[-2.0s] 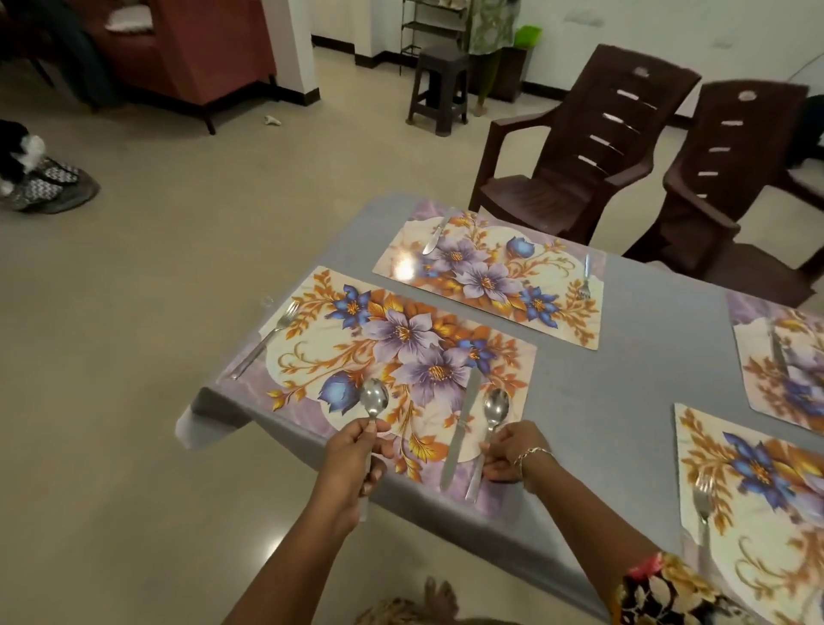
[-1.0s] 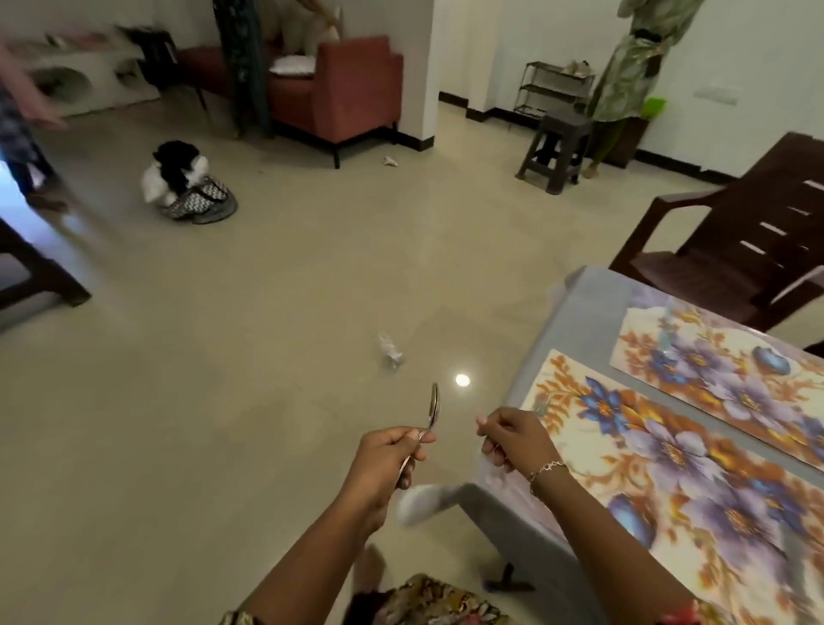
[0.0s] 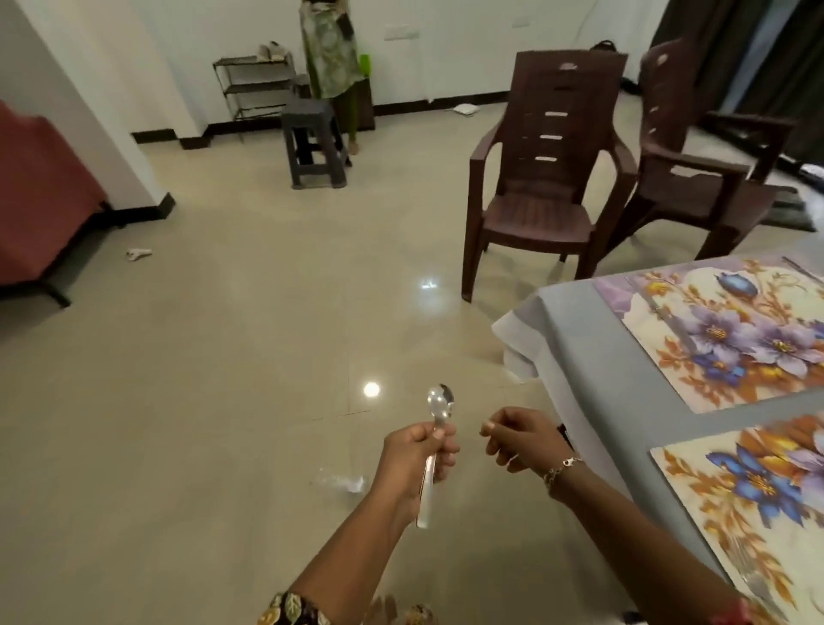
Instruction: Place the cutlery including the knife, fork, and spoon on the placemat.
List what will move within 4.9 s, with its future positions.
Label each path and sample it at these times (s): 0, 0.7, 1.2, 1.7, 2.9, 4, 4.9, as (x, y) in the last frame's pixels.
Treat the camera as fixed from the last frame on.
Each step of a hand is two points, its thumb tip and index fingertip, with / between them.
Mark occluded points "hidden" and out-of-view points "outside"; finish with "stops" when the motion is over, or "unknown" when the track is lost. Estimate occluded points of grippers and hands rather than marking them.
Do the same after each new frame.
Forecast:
steel spoon: (433, 448) (481, 234) (558, 180) (614, 174) (635, 300) (637, 311) (648, 311)
steel spoon: (433, 448) (481, 234) (552, 178) (583, 180) (717, 257) (714, 267) (804, 207)
left hand: (444, 433)/(458, 433) (491, 228)/(489, 228) (565, 174)/(563, 174) (599, 173)/(599, 173) (734, 251)/(729, 259) (734, 258)/(726, 274) outside/(816, 203)
right hand: (483, 422)/(484, 435) (488, 236)/(490, 234) (553, 186)/(550, 187) (611, 180)/(599, 174) (628, 300)/(632, 288) (632, 312)/(633, 301) (806, 199)/(801, 190)

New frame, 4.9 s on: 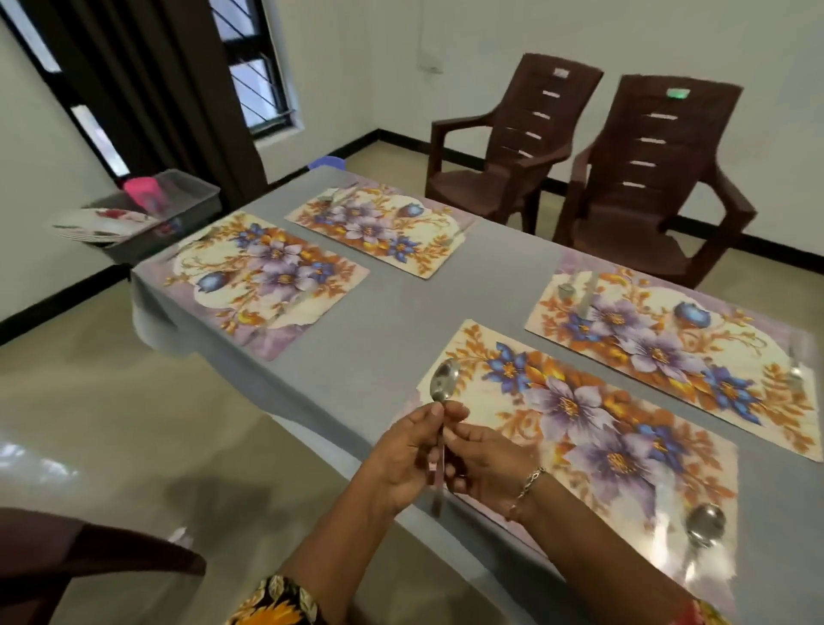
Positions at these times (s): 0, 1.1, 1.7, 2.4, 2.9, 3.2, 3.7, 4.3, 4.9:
steel spoon: (440, 432) (292, 315) (294, 316) (303, 311) stops
left hand: (446, 407)/(467, 418) (243, 300)/(247, 296) (258, 305)/(267, 303) (286, 312)/(295, 311) (408, 373)/(420, 360) (483, 414)/(495, 398) (509, 437)/(520, 421) (469, 416)/(478, 399) (205, 314)/(212, 303)
right hand: (437, 432)/(428, 443) (292, 326)/(291, 314) (294, 319)/(289, 318) (314, 330)/(312, 334) (473, 439)/(471, 439) (633, 543)/(628, 523) (670, 562)/(685, 536) (564, 436)/(565, 420) (260, 311)/(254, 301)

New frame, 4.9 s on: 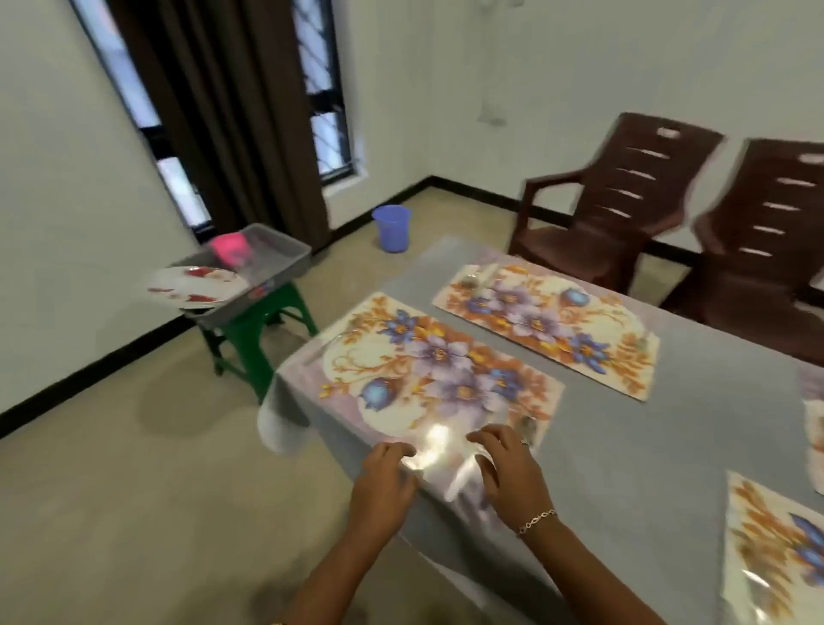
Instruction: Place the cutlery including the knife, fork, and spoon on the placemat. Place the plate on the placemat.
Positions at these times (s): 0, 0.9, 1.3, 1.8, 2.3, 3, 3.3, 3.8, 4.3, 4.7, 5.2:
white plate with red roses: (197, 285) (197, 285) (197, 285) (197, 285) (194, 290) (212, 330) (213, 331) (198, 316) (235, 291) (274, 328) (372, 395)
white plate with pink flowers: hidden hidden hidden hidden (183, 281) (202, 315) (202, 316) (183, 300) (207, 274) (237, 309) (337, 370)
stacked white rose plates: hidden hidden hidden hidden (187, 289) (203, 323) (204, 323) (185, 307) (209, 279) (238, 312) (337, 375)
left hand: (414, 466)/(415, 445) (223, 340)/(224, 335) (190, 314)/(192, 313) (132, 273)/(133, 276) (127, 255)/(126, 260) (157, 282)/(155, 287) (149, 282)/(160, 283) (126, 262)/(137, 261) (146, 222)/(162, 219) (187, 235)/(197, 236) (298, 280)/(298, 279)
right hand: (478, 460)/(466, 443) (267, 332)/(260, 326) (233, 308)/(232, 304) (204, 277)/(200, 275) (220, 260)/(210, 258) (233, 287)/(244, 292) (233, 291)/(244, 296) (217, 275)/(222, 279) (214, 268)/(223, 272) (223, 321)/(241, 324) (345, 399)/(372, 405)

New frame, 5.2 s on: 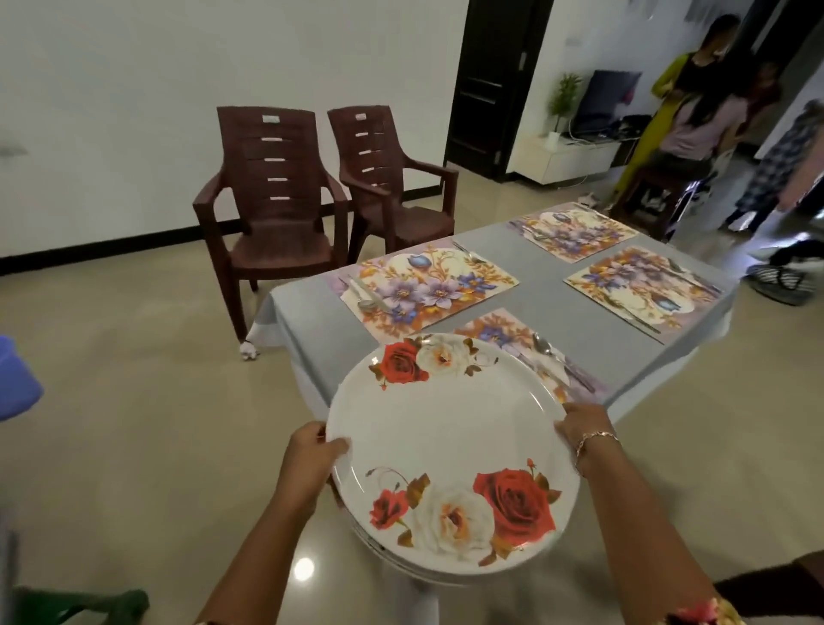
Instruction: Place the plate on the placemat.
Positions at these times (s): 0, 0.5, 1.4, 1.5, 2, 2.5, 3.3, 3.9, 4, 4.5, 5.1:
white plate with red roses: (452, 451) (467, 398) (463, 407) (465, 407) (466, 406) (512, 353) (622, 305) (648, 288) (651, 289) (655, 293) (660, 289)
white plate with pink flowers: (452, 459) (471, 401) (469, 410) (470, 410) (469, 411) (449, 390) stops
stacked white rose plates: (452, 464) (472, 404) (473, 413) (475, 413) (473, 413) (460, 411) stops
left hand: (349, 442)/(348, 440) (397, 401)/(396, 397) (404, 435)/(393, 429) (402, 434)/(401, 430) (415, 432)/(393, 443) (457, 359)/(460, 362) (570, 291)/(572, 291) (615, 285)/(615, 285) (621, 291)/(625, 287) (639, 305)/(641, 297) (634, 300)/(630, 303)
right hand: (564, 423)/(560, 409) (545, 356)/(539, 348) (526, 351)/(513, 344) (524, 349)/(516, 345) (520, 349)/(517, 345) (572, 320)/(568, 312) (675, 287)/(674, 280) (681, 267)/(674, 263) (679, 268)/(670, 264) (671, 273)/(662, 272) (677, 261)/(669, 262)

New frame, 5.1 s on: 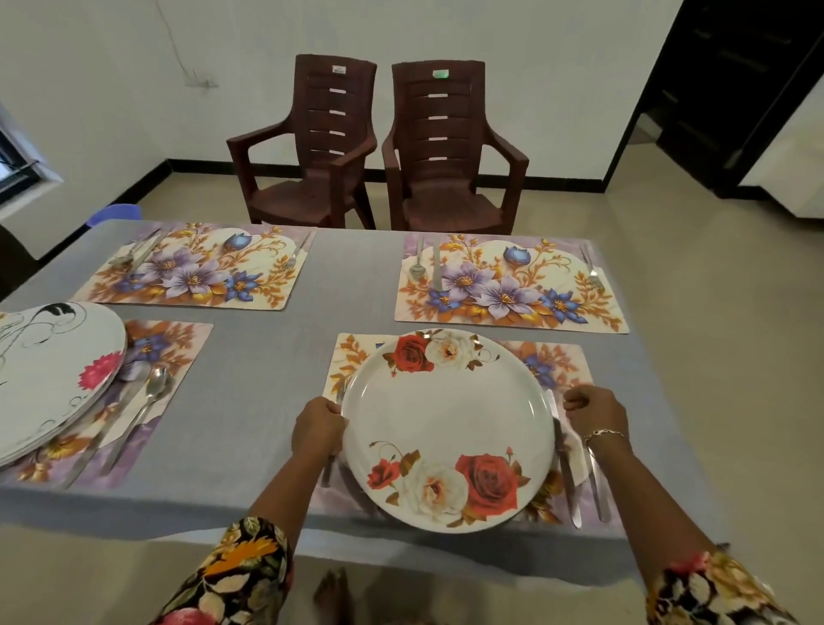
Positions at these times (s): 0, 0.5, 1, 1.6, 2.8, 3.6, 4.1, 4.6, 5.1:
steel spoon: (595, 474) (586, 432) (592, 422) (601, 429) hidden hidden hidden hidden hidden
steel table knife: (563, 457) (558, 425) (566, 415) (576, 429) hidden hidden hidden hidden hidden
white plate with red roses: (447, 429) (446, 428) (446, 427) (445, 429) (329, 380) stops
white plate with pink flowers: (39, 376) (39, 376) (39, 376) (39, 376) (39, 376) (43, 389) (45, 395) (60, 369) (72, 367)
stacked white rose plates: (41, 387) (41, 387) (41, 387) (41, 387) (41, 387) (53, 397) (58, 404) (0, 391) outside
left hand: (348, 413)/(342, 414) (459, 472)/(446, 414) (470, 477)/(461, 412) (448, 465)/(431, 428) outside outside outside outside outside
right hand: (574, 410)/(565, 402) (536, 485)/(551, 445) (561, 483)/(561, 434) (582, 432)/(586, 415) (133, 414)/(124, 409) (121, 353)/(131, 346) (113, 350)/(133, 338) (109, 322)/(129, 315) (122, 347)/(141, 336)

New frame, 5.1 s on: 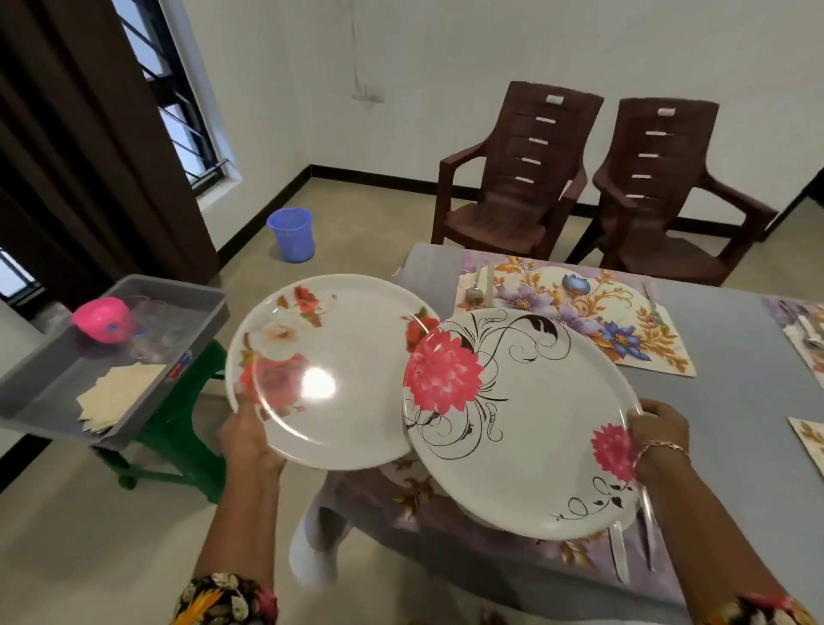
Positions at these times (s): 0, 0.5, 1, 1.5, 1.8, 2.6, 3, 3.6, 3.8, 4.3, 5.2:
steel spoon: (648, 531) (648, 531) (648, 531) (648, 531) (648, 531) (643, 474) (649, 470) (628, 486) hidden hidden hidden
steel table knife: (618, 544) (618, 544) (618, 544) (618, 544) (618, 544) (615, 475) (625, 472) (606, 488) hidden hidden hidden
white plate with pink flowers: (524, 421) (501, 454) (487, 458) (491, 458) (493, 458) (503, 460) (503, 460) (503, 460) (503, 460) (503, 460) hidden
stacked white rose plates: (337, 371) (254, 378) (286, 372) (314, 372) (335, 381) (427, 385) (441, 387) (343, 403) (254, 387) (183, 303) (380, 190)
left hand: (254, 374)/(274, 389) (171, 409)/(185, 419) (211, 402)/(214, 413) (235, 394)/(241, 407) (256, 398)/(262, 406) (341, 375)/(350, 386) (356, 376)/(363, 386) (250, 395)/(278, 408) (162, 388)/(184, 401) (122, 324)/(122, 309) (342, 192)/(354, 191)
right hand: (632, 417)/(631, 404) (606, 444)/(605, 434) (605, 460)/(601, 454) (498, 489)/(514, 432) (518, 457)/(525, 430) (612, 488)/(607, 497) (618, 477)/(619, 467) (445, 376)/(444, 361) (357, 366)/(374, 353) (287, 301)/(301, 293) (432, 220)/(443, 222)

